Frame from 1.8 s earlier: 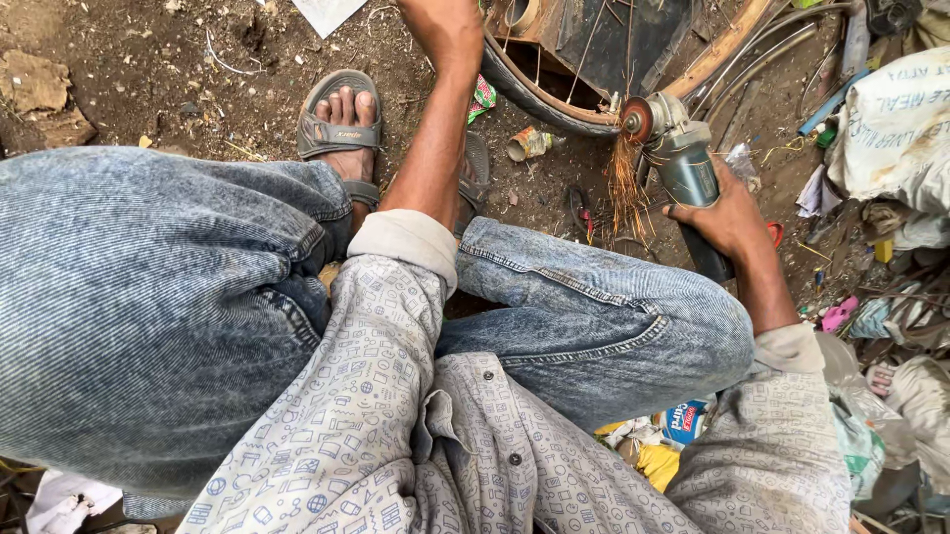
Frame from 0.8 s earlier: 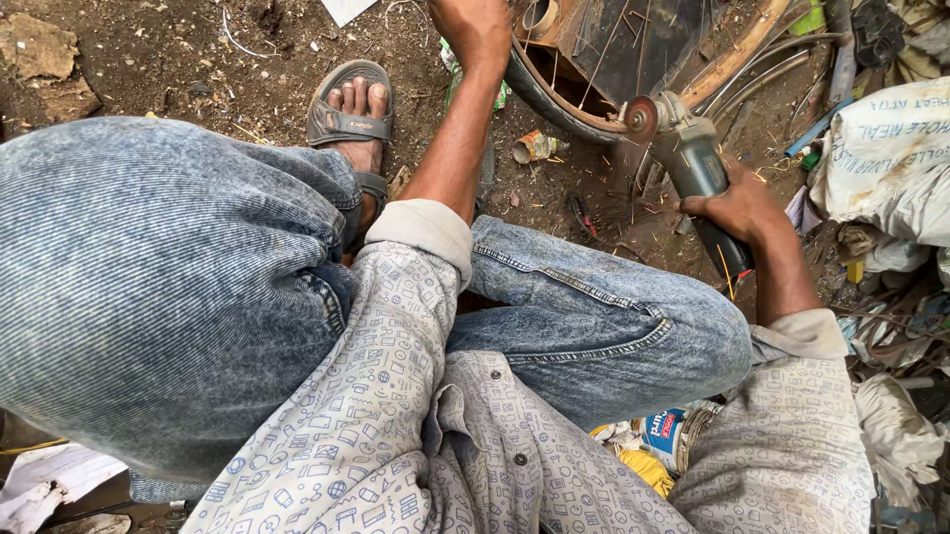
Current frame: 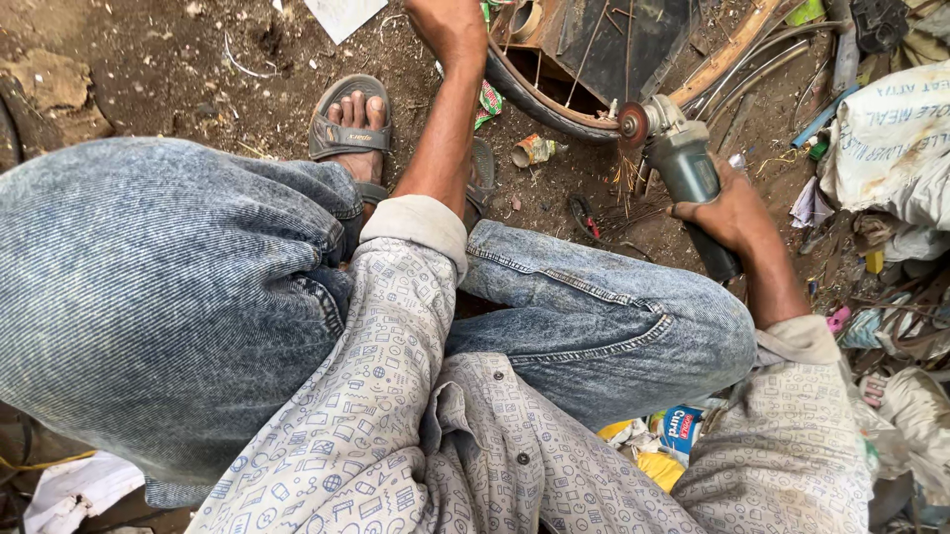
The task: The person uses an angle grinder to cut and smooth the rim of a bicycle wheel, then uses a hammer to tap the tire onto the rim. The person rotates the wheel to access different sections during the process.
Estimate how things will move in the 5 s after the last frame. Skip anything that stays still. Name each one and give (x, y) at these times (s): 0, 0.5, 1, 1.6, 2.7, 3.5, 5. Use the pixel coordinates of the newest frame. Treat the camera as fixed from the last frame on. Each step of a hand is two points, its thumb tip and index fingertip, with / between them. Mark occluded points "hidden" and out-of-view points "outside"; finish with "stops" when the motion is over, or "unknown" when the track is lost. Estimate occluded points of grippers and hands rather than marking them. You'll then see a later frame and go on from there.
rusty bicycle wheel with black tire: (616, 52) (599, 54) (575, 50) outside outside outside hidden
angle grinder with red disc: (686, 171) (657, 205) (653, 217) (657, 221) (877, 214) outside outside
left hand: outside outside outside (547, 62)/(572, 18) unknown
right hand: (677, 215)/(708, 157) (635, 251)/(680, 203) (621, 250)/(665, 212) (613, 278)/(642, 250) (837, 239)/(876, 198) outside outside

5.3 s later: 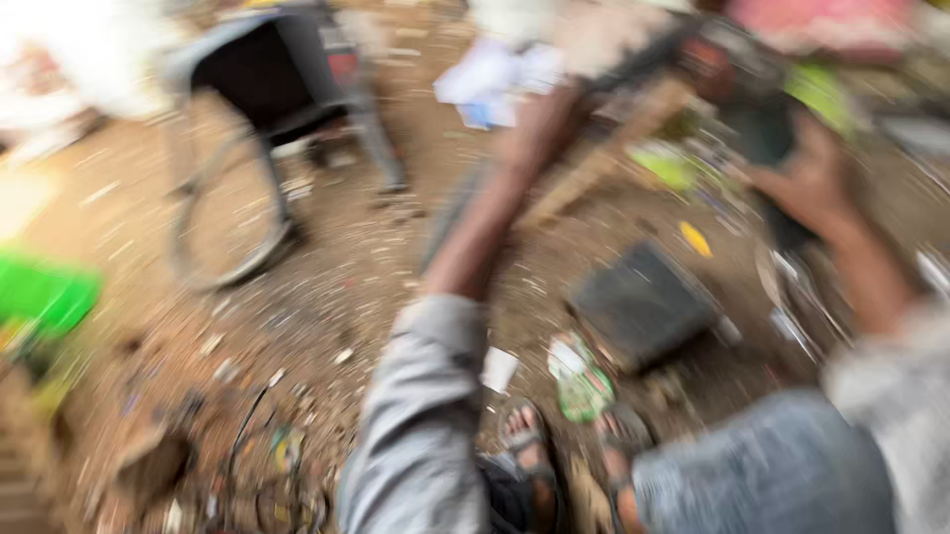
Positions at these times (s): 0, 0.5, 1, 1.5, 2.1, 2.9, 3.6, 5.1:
rusty bicycle wheel with black tire: (561, 148) (546, 149) (541, 157) (544, 148) (549, 150) (551, 147) (558, 150) (619, 285)
angle grinder with red disc: (757, 126) (723, 128) (727, 141) (735, 139) (741, 140) (737, 138) (731, 142) outside
left hand: (603, 106)/(563, 101) (578, 101)/(536, 102) (581, 107)/(535, 106) (593, 109)/(542, 109) (600, 104)/(545, 105) (601, 101)/(548, 104) (604, 104)/(549, 106) (692, 422)/(694, 394)
right hand: (734, 180)/(777, 122) (705, 172)/(730, 136) (698, 183)/(732, 125) (708, 186)/(749, 116) (709, 183)/(752, 115) (706, 182)/(754, 115) (702, 185)/(760, 112) outside

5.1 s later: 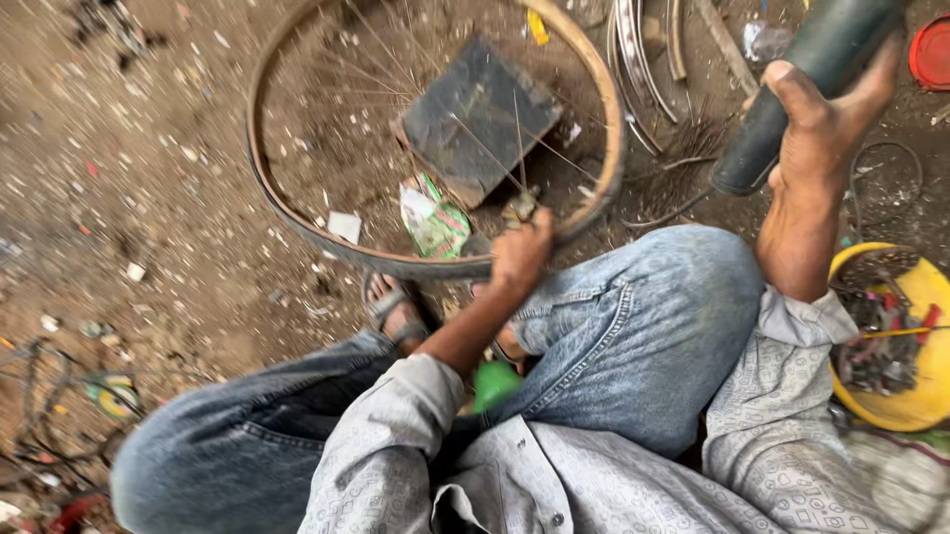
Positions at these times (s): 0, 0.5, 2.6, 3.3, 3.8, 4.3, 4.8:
rusty bicycle wheel with black tire: (435, 119) (456, 166) (444, 64) (295, 0) (289, 9) (296, 10) (296, 15)
angle grinder with red disc: (816, 74) (788, 137) (706, 160) (559, 123) (549, 127) stops
left hand: (541, 237)/(536, 209) (353, 182)/(298, 197) outside (89, 12)/outside (84, 4)/(103, 6) (86, 1)/outside outside/(107, 9)
right hand: (785, 75)/(881, 4) (772, 136)/(843, 90) (673, 205)/(711, 159) (558, 165)/(571, 111) (546, 163)/(560, 109) stops

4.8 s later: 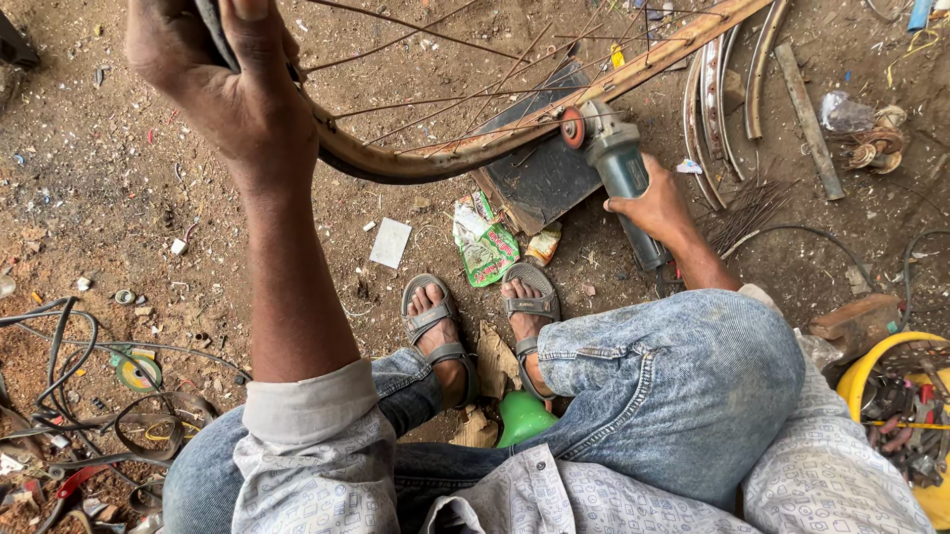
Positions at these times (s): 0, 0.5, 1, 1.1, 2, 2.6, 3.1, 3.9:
rusty bicycle wheel with black tire: (468, 67) (473, 60) (478, 60) (491, 63) (443, 70) (370, 52) (389, 131) (490, 104)
angle grinder with red disc: (622, 171) (620, 168) (617, 174) (621, 179) (739, 265) (733, 284) (723, 285) (742, 245)
left hand: (241, 4)/outside outside outside/(266, 3) outside/(273, 4) (220, 26)/outside (223, 106)/(198, 122) (256, 245)/(238, 248) (602, 271)/(625, 238)
right hand: (609, 210)/(641, 156) (611, 207)/(643, 154) (608, 211)/(639, 162) (609, 215)/(633, 165) (711, 297)/(729, 276) (700, 310)/(713, 296) (690, 314)/(707, 298) (701, 261)/(703, 257)

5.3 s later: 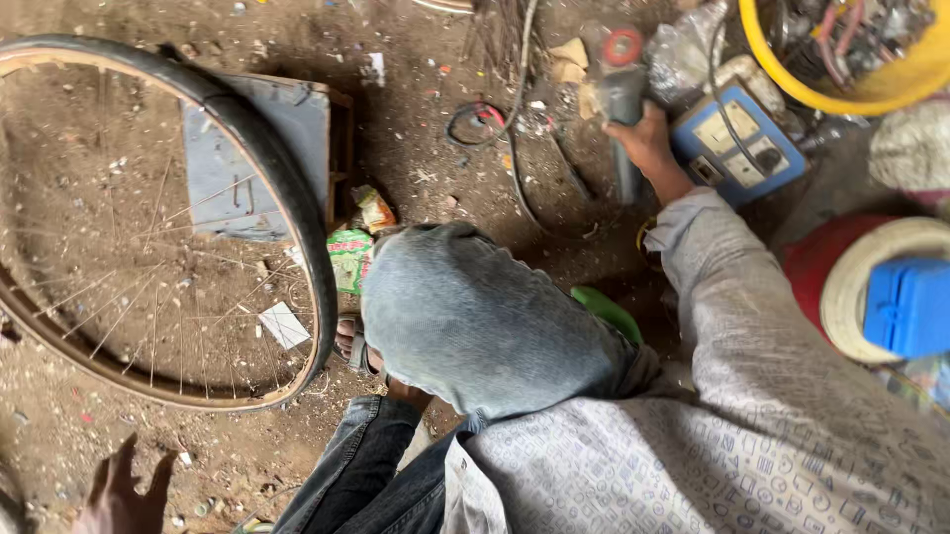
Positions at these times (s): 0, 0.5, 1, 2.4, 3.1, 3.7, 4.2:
rusty bicycle wheel with black tire: (148, 223) (148, 223) (148, 223) (132, 293) outside outside outside
angle grinder with red disc: (623, 104) (636, 114) (645, 86) (656, 164) hidden hidden hidden
thin metal hand tool with dark handle: (572, 166) (572, 166) (572, 166) hidden (194, 104) outside outside
left hand: (175, 451)/(131, 430) (212, 430)/(184, 410) (221, 413)/(196, 393) (258, 293)/(207, 258) (5, 447)/outside outside (26, 366)/outside
right hand: (603, 126)/(617, 107) (613, 127)/(641, 115) (616, 124)/(668, 88) (559, 200)/(574, 175) (215, 124)/(162, 90) (43, 187)/(15, 187) (7, 203)/(5, 223)

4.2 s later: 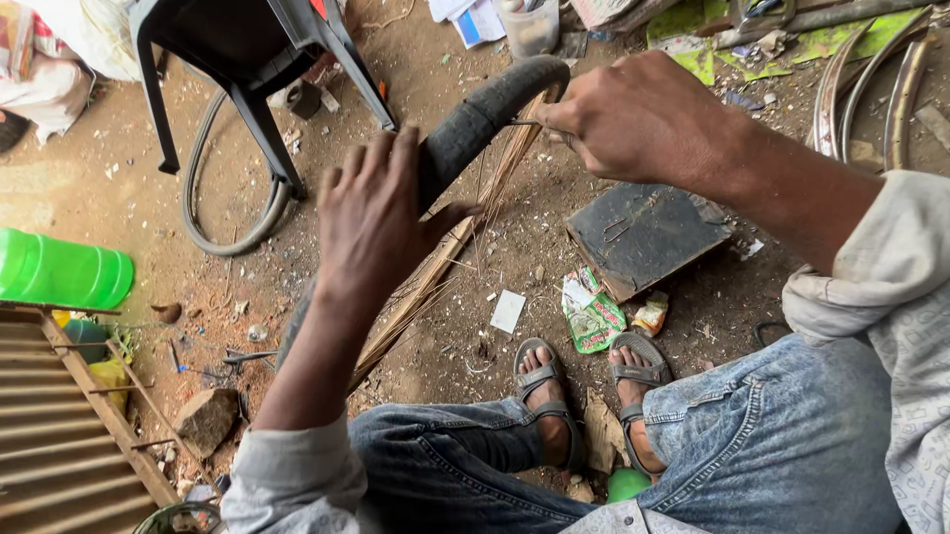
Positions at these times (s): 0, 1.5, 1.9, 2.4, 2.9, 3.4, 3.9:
thin metal hand tool with dark handle: (537, 123) (481, 143) (473, 152) (465, 162) (470, 154) (457, 161) (445, 170)
left hand: (476, 215)/(403, 124) (389, 171)/(365, 146) (396, 172)/(377, 144) (381, 172)/(357, 148) (383, 185)/(360, 161) (374, 183)/(346, 155) (369, 190)/(348, 166)
right hand: (590, 109)/(550, 111) (480, 155)/(476, 135) (499, 116)/(527, 120) (459, 174)/(456, 172) (474, 163)/(473, 169) (457, 171)/(465, 189) (437, 174)/(442, 199)

